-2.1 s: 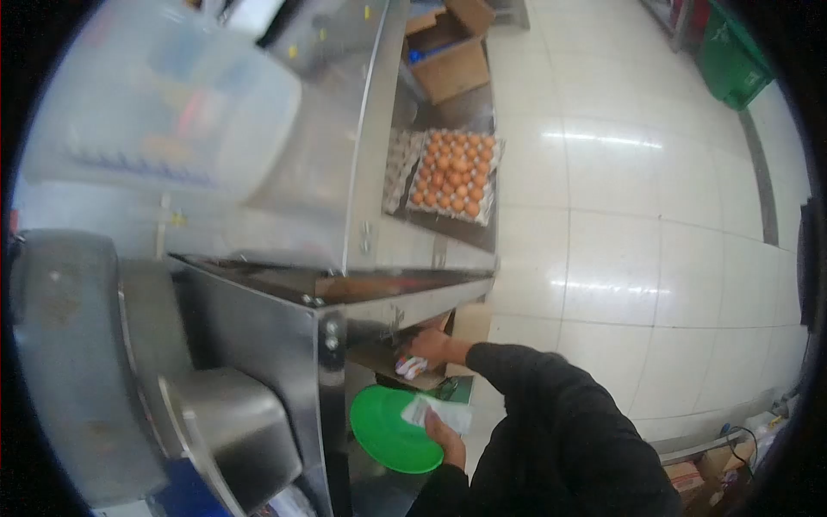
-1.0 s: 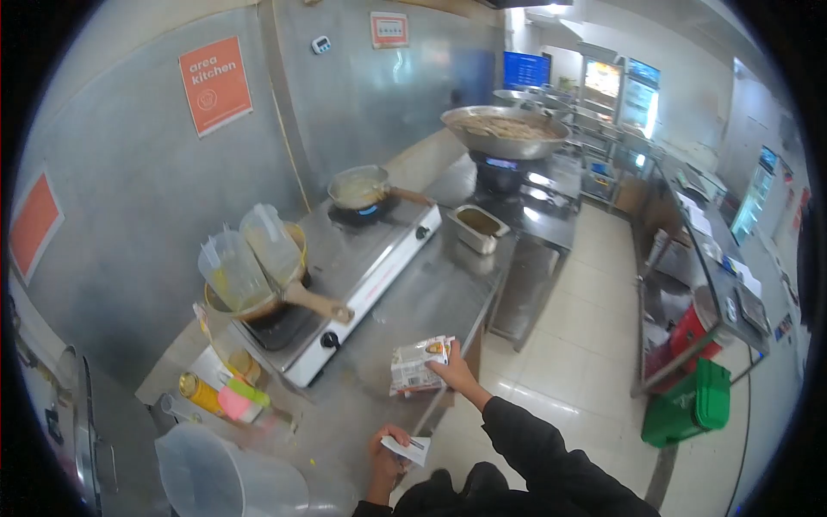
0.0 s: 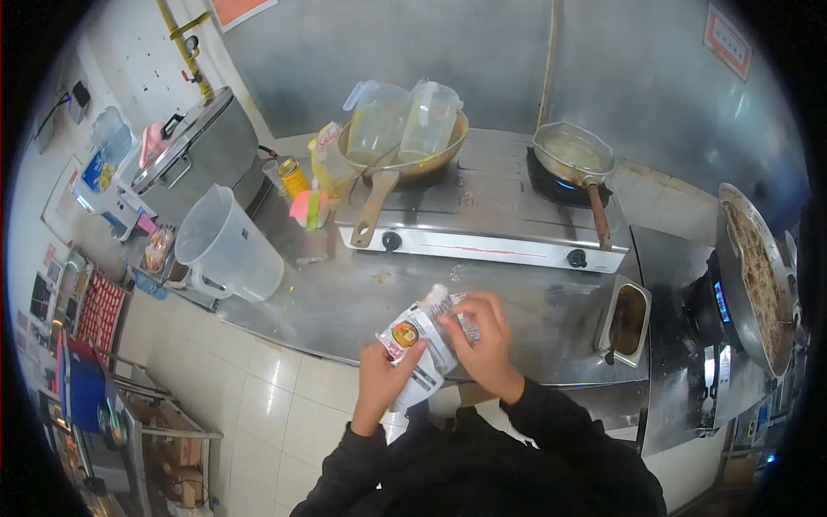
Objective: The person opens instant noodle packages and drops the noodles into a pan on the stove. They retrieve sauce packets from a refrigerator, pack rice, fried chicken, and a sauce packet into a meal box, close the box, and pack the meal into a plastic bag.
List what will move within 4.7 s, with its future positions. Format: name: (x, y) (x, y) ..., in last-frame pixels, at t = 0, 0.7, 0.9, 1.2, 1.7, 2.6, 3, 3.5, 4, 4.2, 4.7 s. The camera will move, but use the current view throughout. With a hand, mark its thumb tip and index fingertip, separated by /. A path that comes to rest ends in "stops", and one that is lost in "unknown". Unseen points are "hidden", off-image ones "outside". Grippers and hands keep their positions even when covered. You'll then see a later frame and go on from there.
white paper receipt: (394, 421) (389, 406) (390, 419) (376, 432) (359, 422) (345, 406) (336, 389) (329, 400) (305, 418) (304, 417) (344, 403)
instant noodle package: (416, 346) (410, 356) (407, 366) (402, 403) (379, 386) (374, 384) (352, 358) (350, 365) (336, 422) (347, 418) (386, 393)
yellow noodle block: hidden hidden hidden hidden (381, 391) (374, 376) (363, 346) (358, 378) (367, 390) (371, 394) (378, 403)
left hand: (423, 344)/(415, 337) (399, 366)/(391, 334) (403, 380)/(397, 364) (394, 404)/(389, 398) (368, 393)/(362, 391) (349, 373)/(349, 375) (332, 345)/(332, 350) (346, 369)/(343, 364) (340, 419)/(349, 404) (330, 439)/(369, 410) (377, 419)/(412, 372)
right hand: (442, 335)/(446, 324) (416, 351)/(408, 342) (412, 368)/(400, 363) (408, 391)/(400, 386) (397, 391)/(407, 362) (396, 371)/(374, 358) (386, 391)/(388, 383) (355, 375)/(358, 372) (345, 430)/(347, 421) (352, 424)/(358, 414) (403, 350)/(404, 353)

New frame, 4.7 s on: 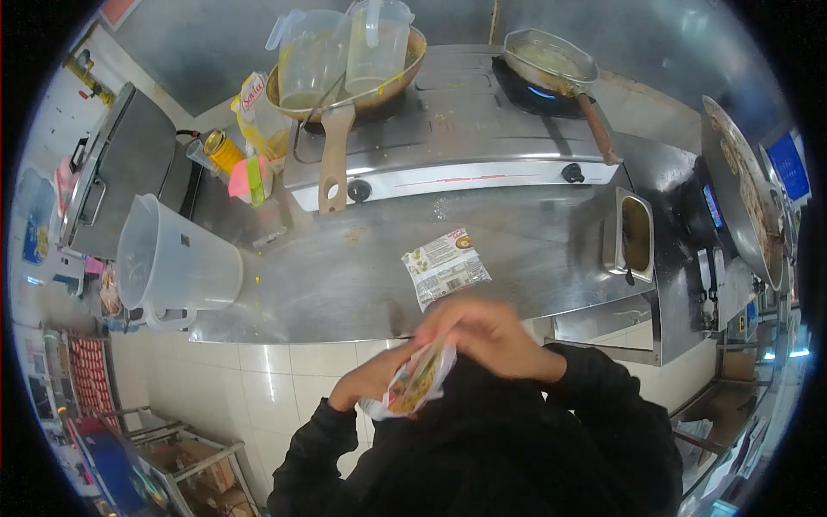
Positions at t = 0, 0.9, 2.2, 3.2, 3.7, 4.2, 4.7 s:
white paper receipt: (373, 408) (416, 392) (405, 377) (382, 420) (458, 162) (481, 186) (421, 322)
instant noodle package: (416, 381) (466, 380) (470, 325) (422, 343) (525, 74) (492, 98) (409, 240)
yellow noodle block: (411, 396) hidden (493, 312) (563, 130) (585, 24) (556, 43) (552, 63)
clear oil and sauce sachet: (423, 364) (510, 263) stops
left hand: (417, 414)/(435, 346) (461, 411)/(491, 355) (458, 368)/(470, 304) (414, 380)/(396, 331) (495, 103)/(486, 105) (472, 123)/(466, 125) (399, 273)/(403, 267)
right hand: (442, 346)/(443, 347) (486, 393)/(481, 382) (505, 334)/(499, 316) (442, 337)/(428, 315) (585, 38)/(575, 36) (563, 40)/(576, 41) (599, 117)/(597, 87)

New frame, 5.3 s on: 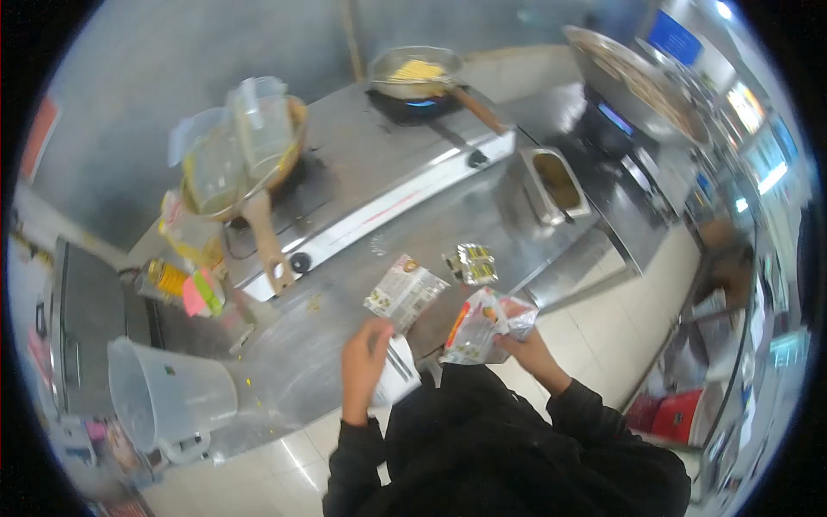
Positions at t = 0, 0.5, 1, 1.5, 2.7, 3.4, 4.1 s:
white paper receipt: (395, 371) (374, 340) (612, 497) (692, 490) (673, 513) outside (643, 510)
instant noodle package: (486, 327) (586, 444) outside outside (629, 500) hidden hidden
instant noodle package: (404, 292) (401, 298) (644, 460) (713, 468) (689, 485) outside (645, 499)
left hand: (391, 335)/(383, 323) (416, 326)/(377, 287) (662, 463)/(651, 436) (714, 474)/(707, 469) (677, 507)/(688, 485) outside (634, 500)/(634, 497)
right hand: (496, 336)/(496, 317) (586, 459)/(596, 446) outside outside (625, 503)/(621, 505) outside (643, 495)/(647, 499)

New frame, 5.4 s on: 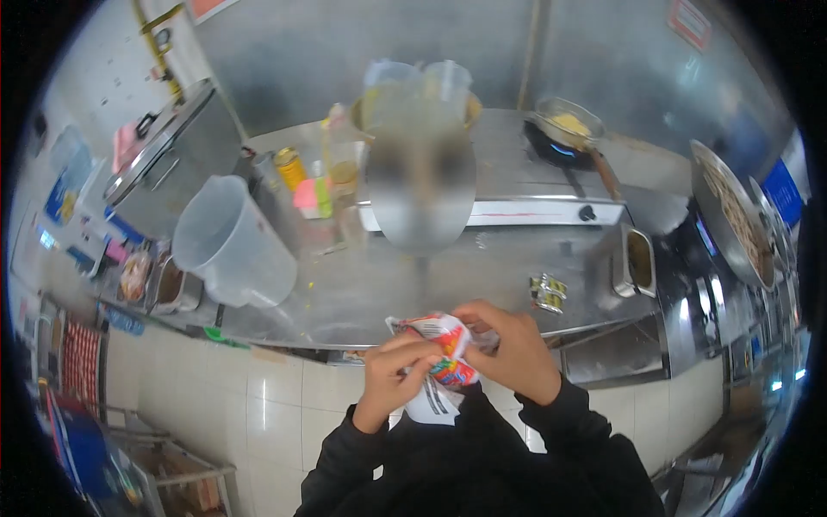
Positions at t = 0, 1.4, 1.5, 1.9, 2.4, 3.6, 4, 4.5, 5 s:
white paper receipt: (433, 402) (429, 413) (420, 404) (424, 417) (449, 393) (519, 238) (525, 165) (526, 204) (535, 338)
instant noodle package: (442, 349) (491, 395) (492, 396) (484, 402) (501, 351) (591, 155) (567, 103) (550, 120) (608, 249)
yellow noodle block: hidden hidden hidden hidden (483, 360) hidden (595, 73) (570, 123) (570, 123)
left hand: (437, 356)/(434, 351) (468, 396)/(479, 381) (453, 408)/(481, 352) (449, 438)/(484, 411) (474, 393)/(496, 338) (534, 189)/(532, 186) (526, 122)/(524, 127) (514, 158)/(513, 157) (545, 278)/(542, 278)
right hand: (471, 334)/(466, 313) (493, 415)/(483, 402) (497, 416)/(492, 403) (493, 421)/(475, 404) (554, 281)/(550, 276) (607, 148)/(600, 143) (600, 63)/(597, 71) (580, 100)/(588, 95) (665, 285)/(665, 253)

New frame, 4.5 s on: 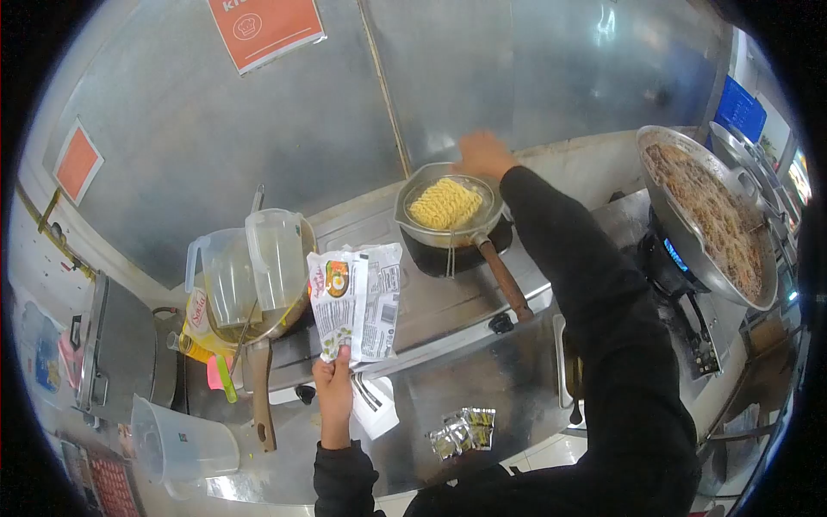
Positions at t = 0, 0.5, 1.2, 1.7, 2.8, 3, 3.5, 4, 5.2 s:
white paper receipt: (373, 405) outside hidden hidden hidden hidden hidden hidden (125, 515)
instant noodle package: (355, 302) (437, 515) hidden hidden hidden hidden hidden hidden hidden
left hand: (344, 348)/(349, 337) (395, 505)/(398, 497) unknown
right hand: (447, 169)/(461, 150) outside/(537, 509) unknown

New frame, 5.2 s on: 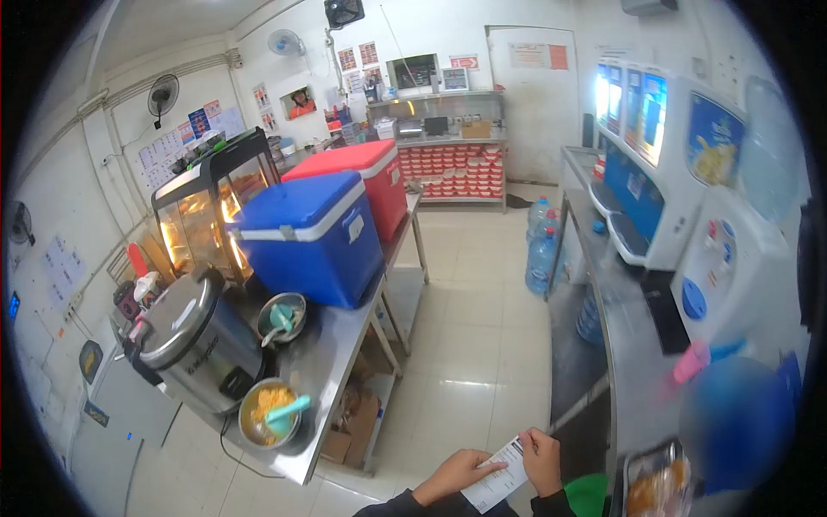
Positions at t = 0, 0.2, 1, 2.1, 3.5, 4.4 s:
white paper receipt: (499, 476) (498, 362) (494, 170) (394, 128) (307, 149) (280, 154)
left hand: (504, 466)/(495, 468) (502, 351)/(498, 360) (498, 167)/(502, 173) (393, 123)/(392, 126) (305, 147)/(305, 149) (278, 152)/(276, 156)
right hand: (520, 435)/(522, 443) (506, 324)/(513, 333) (493, 159)/(497, 161) (401, 129)/(399, 131) (309, 146)/(309, 148) (276, 151)/(275, 149)

